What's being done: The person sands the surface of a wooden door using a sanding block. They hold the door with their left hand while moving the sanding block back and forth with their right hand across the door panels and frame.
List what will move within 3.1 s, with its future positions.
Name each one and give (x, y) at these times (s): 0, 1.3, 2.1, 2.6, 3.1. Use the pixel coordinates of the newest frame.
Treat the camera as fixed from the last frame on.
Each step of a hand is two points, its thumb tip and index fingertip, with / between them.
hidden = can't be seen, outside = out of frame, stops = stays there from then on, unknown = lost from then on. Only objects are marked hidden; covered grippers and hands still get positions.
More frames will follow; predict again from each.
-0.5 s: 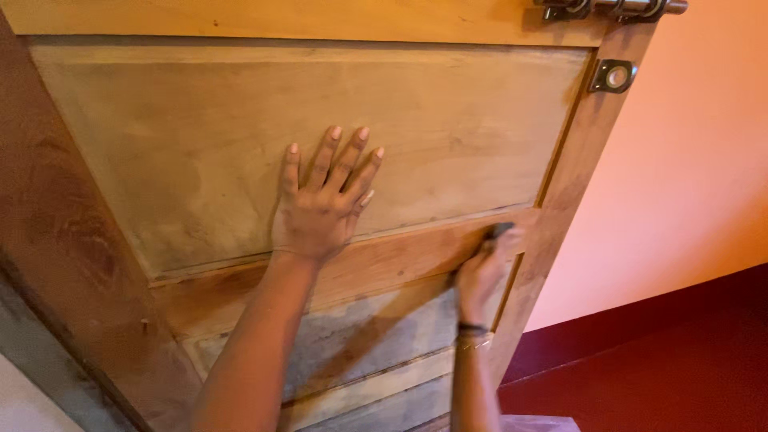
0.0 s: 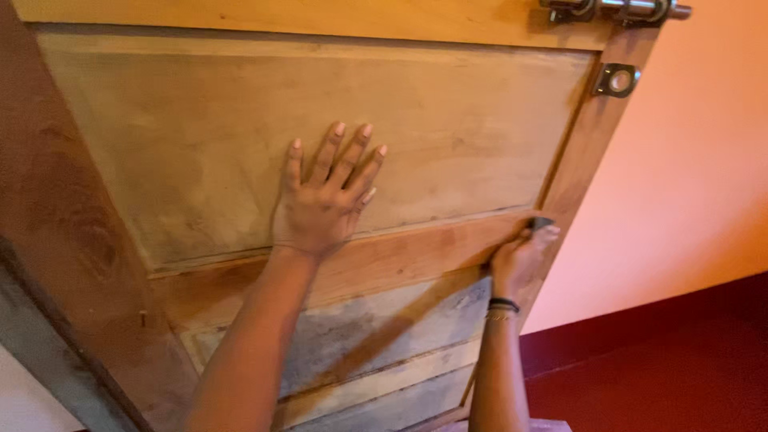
dark sanding block: (540, 226) (516, 231) (491, 252) (524, 243) (518, 242)
right hand: (521, 233)/(545, 225) (497, 239)/(527, 228) (486, 261)/(513, 245) (505, 252)/(529, 239) (498, 250)/(522, 239)

